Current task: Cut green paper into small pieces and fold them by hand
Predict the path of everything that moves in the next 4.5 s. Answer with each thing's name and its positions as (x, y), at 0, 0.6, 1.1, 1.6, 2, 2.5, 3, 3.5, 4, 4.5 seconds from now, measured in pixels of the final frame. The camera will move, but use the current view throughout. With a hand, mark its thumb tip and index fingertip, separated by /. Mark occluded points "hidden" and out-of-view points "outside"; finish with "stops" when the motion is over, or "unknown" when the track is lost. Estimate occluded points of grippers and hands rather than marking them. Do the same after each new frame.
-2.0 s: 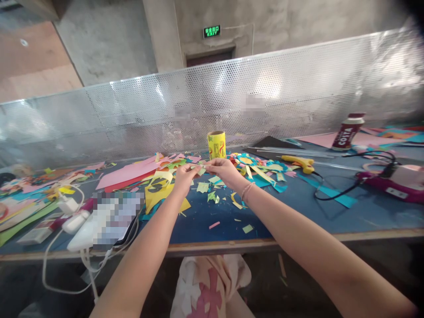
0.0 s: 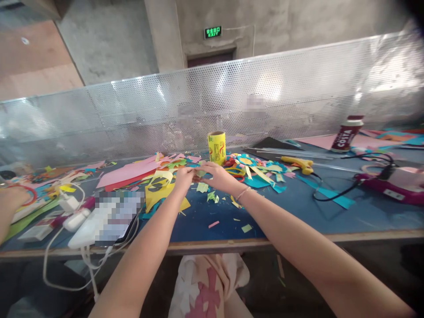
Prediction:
light green paper piece: (199, 172) (204, 166) (203, 169) (199, 168) (194, 165) (188, 162) stops
red-handled scissors: (230, 165) (230, 165) (230, 165) (230, 165) (229, 167) (218, 164) (209, 169) (206, 176) stops
left hand: (200, 168)/(200, 172) (206, 169)/(203, 171) (203, 172)/(203, 169) (199, 169)/(198, 168) (197, 168)/(196, 166) (191, 167)/(187, 160) (186, 161)/(182, 157) (186, 161)/(184, 158) (188, 161)/(186, 162) (188, 161)/(187, 163)
right hand: (201, 178)/(194, 170) (206, 171)/(199, 169) (207, 168)/(204, 165) (225, 173)/(225, 168) (226, 178)/(231, 174) (216, 167)/(227, 171) (203, 172)/(211, 171) (199, 177)/(206, 177) (198, 176)/(204, 179) (198, 176)/(202, 178)

